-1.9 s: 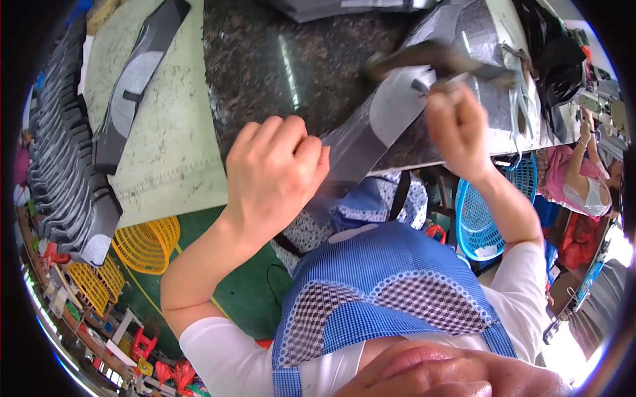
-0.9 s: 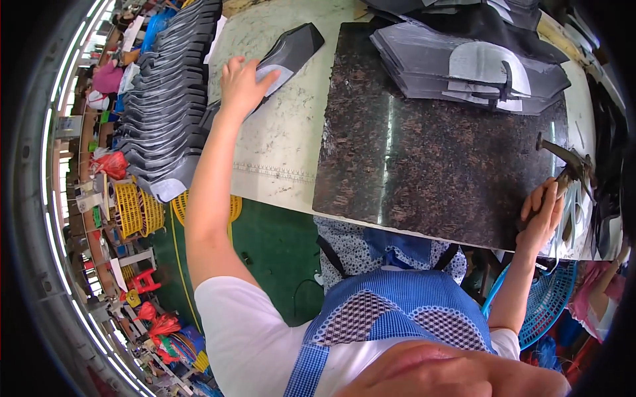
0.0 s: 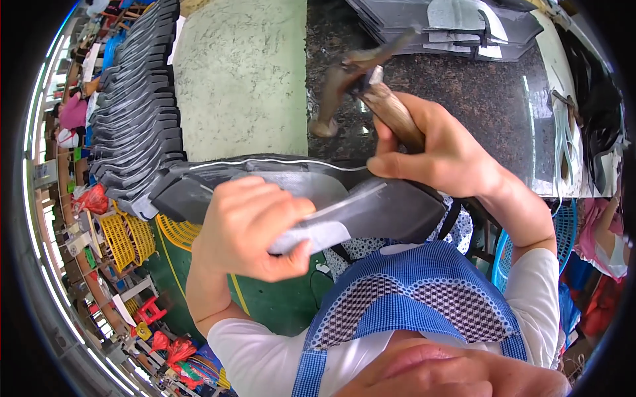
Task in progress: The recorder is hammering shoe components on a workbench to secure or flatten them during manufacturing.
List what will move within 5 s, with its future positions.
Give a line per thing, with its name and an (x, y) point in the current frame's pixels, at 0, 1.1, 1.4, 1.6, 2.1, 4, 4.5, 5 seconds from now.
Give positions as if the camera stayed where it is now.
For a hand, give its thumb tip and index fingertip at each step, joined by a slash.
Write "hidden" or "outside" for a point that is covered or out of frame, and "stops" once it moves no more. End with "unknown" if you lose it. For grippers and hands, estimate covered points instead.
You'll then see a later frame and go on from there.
wooden-handled metal hammer: (370, 84) (518, 106) (528, 145) (517, 136) (517, 141) (486, 96) (479, 100) (466, 168)
grey shoe upper with white patch: (313, 230) (422, 184) (420, 175) (424, 174) (425, 175) (437, 158) (451, 152) (471, 137)
grey shoe upper with white patch: (288, 177) (220, 92) stops
left hand: (304, 237)/(298, 213) (460, 165)/(456, 153) (462, 136)/(465, 123) (459, 137)/(464, 127) (444, 147)/(456, 135) (405, 152)/(409, 143) (417, 147)/(414, 144) (407, 155)/(414, 142)
right hand: (377, 167)/(390, 142) (488, 156)/(501, 142) (516, 163)/(520, 150) (510, 162)/(517, 157) (504, 163)/(511, 153) (476, 139)/(482, 129) (478, 143)/(487, 136) (474, 160)/(475, 148)

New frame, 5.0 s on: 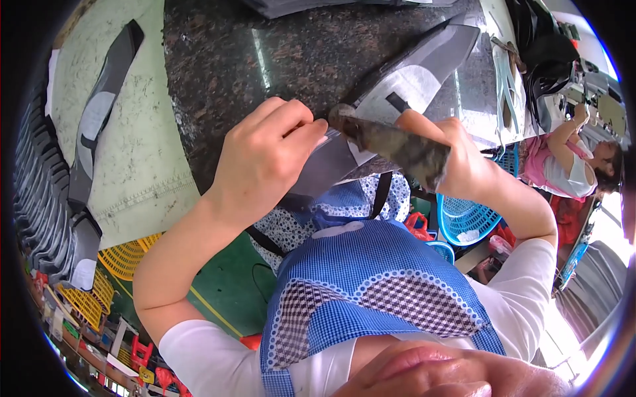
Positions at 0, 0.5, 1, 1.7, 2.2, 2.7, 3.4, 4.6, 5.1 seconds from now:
wooden-handled metal hammer: (396, 145) (380, 145) (359, 171) (504, 73) (496, 69) (486, 65) (448, 94) (442, 78) (441, 87)
grey shoe upper with white patch: (396, 101) (389, 89) (385, 91) (403, 103) outside stops
grey shoe upper with white patch: (91, 131) (91, 131) (91, 131) (91, 131) (91, 131) (190, 202) (332, 162) (338, 168) (348, 150)
left hand: (316, 140)/(322, 124) (298, 167)/(296, 143) (294, 166)/(278, 159) (400, 124)/(434, 61) unknown
right hand: (404, 134)/(404, 118) (379, 152)/(372, 131) (362, 162)/(363, 149) (490, 80)/(476, 92) (484, 81)/(467, 89) (474, 82)/(455, 83) (442, 120)/(448, 110) (424, 131)/(425, 113) (427, 113)/(432, 103)

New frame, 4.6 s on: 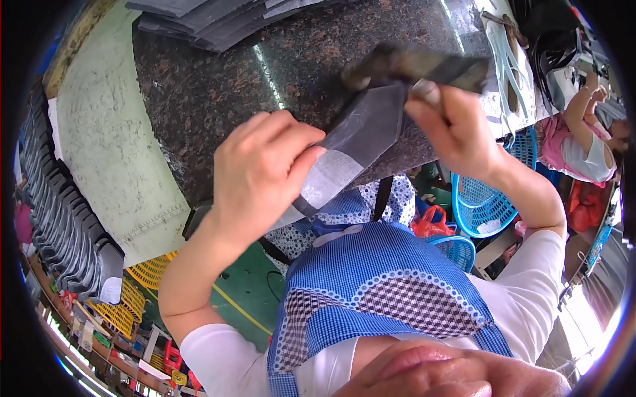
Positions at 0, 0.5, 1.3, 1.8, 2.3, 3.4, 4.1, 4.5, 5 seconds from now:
wooden-handled metal hammer: (422, 72) (434, 85) (366, 158) (402, 108) (389, 106) (308, 196) (536, 79) (535, 74) (507, 66)
grey shoe upper with white patch: (318, 186) (328, 165) (331, 171) (371, 121) (364, 131) (362, 107) (411, 192) (390, 159) outside
left hand: (318, 155)/(314, 141) (316, 134)/(308, 117) (297, 166)/(294, 157) (324, 136)/(322, 125) (303, 168)/(307, 144) (282, 187)/(270, 189) (369, 167)/(387, 107) (328, 198)/(365, 139) (347, 2)/outside
right hand: (410, 135)/(406, 116) (413, 113)/(417, 101) (383, 144)/(383, 129) (404, 113)/(415, 101) (387, 128)/(394, 114) (341, 179)/(341, 164) (475, 77)/(462, 85) (458, 69)/(452, 73) (437, 59)/(433, 60)

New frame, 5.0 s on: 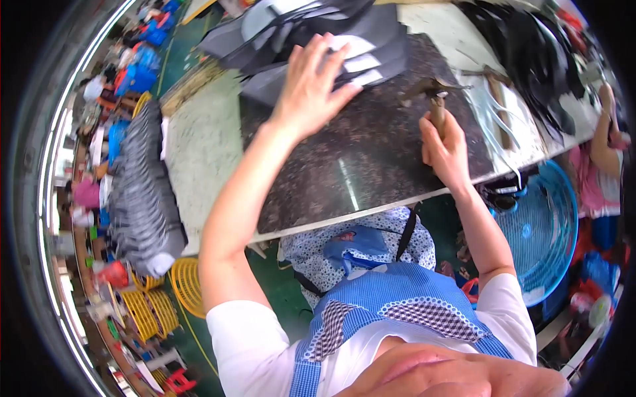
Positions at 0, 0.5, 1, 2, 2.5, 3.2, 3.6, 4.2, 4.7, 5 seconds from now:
wooden-handled metal hammer: (436, 98) (345, 127) (345, 127) (345, 127) (345, 127) (345, 127) (403, 106) (418, 130) (421, 128) (420, 136)
grey shoe upper with white patch: (333, 55) (314, 72) stops
nested row of grey shoe uppers: (141, 194) (141, 194) (155, 196) (191, 166) (191, 153) stops
grey shoe upper with white patch: (161, 262) (161, 262) (174, 263) (213, 228) (221, 213) (254, 240) (312, 209) (338, 189) (345, 188) (344, 194)
left hand: (358, 92)/(353, 51) (218, 322)/(170, 320) (176, 266)/(176, 267) (262, 227)/(264, 215) (235, 211)/(214, 199) (275, 244)/(273, 215) (356, 170)/(345, 175) (374, 162)/(377, 149) (364, 177)/(370, 163) (361, 178)/(363, 168)
right hand: (427, 121)/(428, 124) (403, 126)/(401, 106) (183, 122)/(192, 116) (174, 113)/(180, 110) (303, 314)/(248, 333) (357, 209)/(335, 196) (420, 124)/(425, 109) (423, 165)/(427, 152) (420, 167)/(415, 145) (411, 179)/(414, 163)

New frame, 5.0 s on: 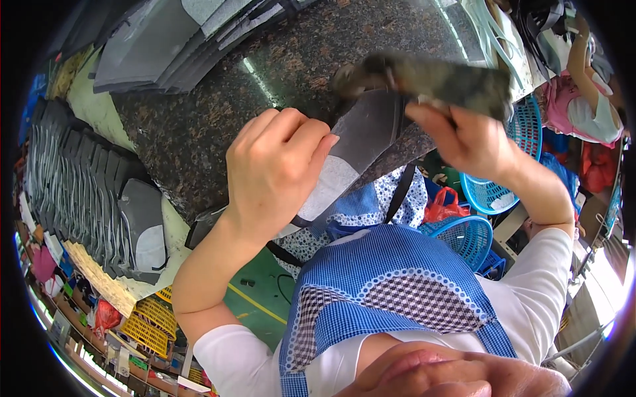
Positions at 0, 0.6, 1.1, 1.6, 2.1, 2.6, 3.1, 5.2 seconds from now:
wooden-handled metal hammer: (427, 82) (410, 28) (383, 70) (376, 153) (400, 61) (365, 48) (373, 95) (482, 20)
grey shoe upper with white patch: (316, 194) (330, 167) (334, 168) (323, 186) (341, 147) (350, 130) (360, 110) outside
left hand: (321, 141)/(322, 128) (327, 123)/(319, 116) (319, 156)/(310, 141) (309, 165)/(295, 159) (307, 158)/(300, 146) (306, 162)/(299, 149) (294, 165)/(290, 149) (264, 139)/(252, 97)
right hand: (403, 136)/(407, 115) (400, 87)/(406, 72) (391, 123)/(390, 101) (387, 147)/(389, 130) (382, 106)/(387, 86) (371, 108)/(376, 87) (373, 128)/(375, 110) (469, 43)/(455, 57)

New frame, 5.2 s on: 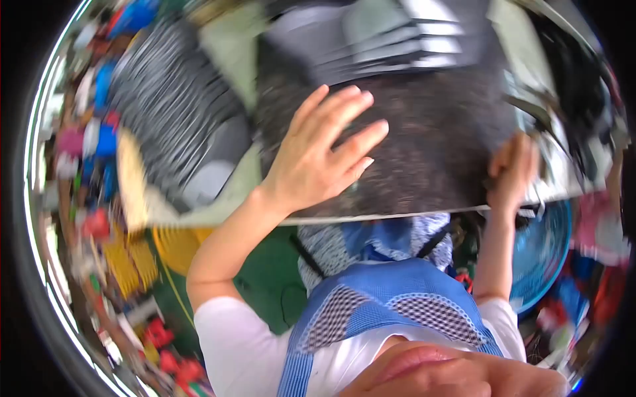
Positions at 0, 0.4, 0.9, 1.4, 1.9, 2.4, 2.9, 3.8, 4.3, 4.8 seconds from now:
wooden-handled metal hammer: (537, 119) (533, 108) (538, 119) (481, 137) (477, 157) (453, 184) (471, 149) (439, 162) (466, 102) (443, 101)
grey shoe upper with white patch: (209, 181) (220, 176) (358, 206) (376, 196) (375, 196) (372, 203) (375, 207) (389, 190) (413, 165) (422, 158)
left hand: (364, 147)/(376, 112) (234, 192)/(216, 189) (399, 178)/(393, 160) (412, 152)/(420, 140) (399, 166)/(408, 150) (383, 176)/(392, 161) (379, 183)/(380, 172) (373, 177)/(370, 167) (380, 166)/(380, 159) (385, 163)/(380, 162)
right hand: (524, 136)/(511, 146) (525, 128)/(520, 133) (520, 137)/(514, 143) (474, 171)/(482, 162) (464, 175)/(472, 160) (451, 192)/(457, 175) (448, 186)/(449, 163) (435, 175)/(442, 163) (448, 142)/(458, 134) (439, 149)/(451, 137)

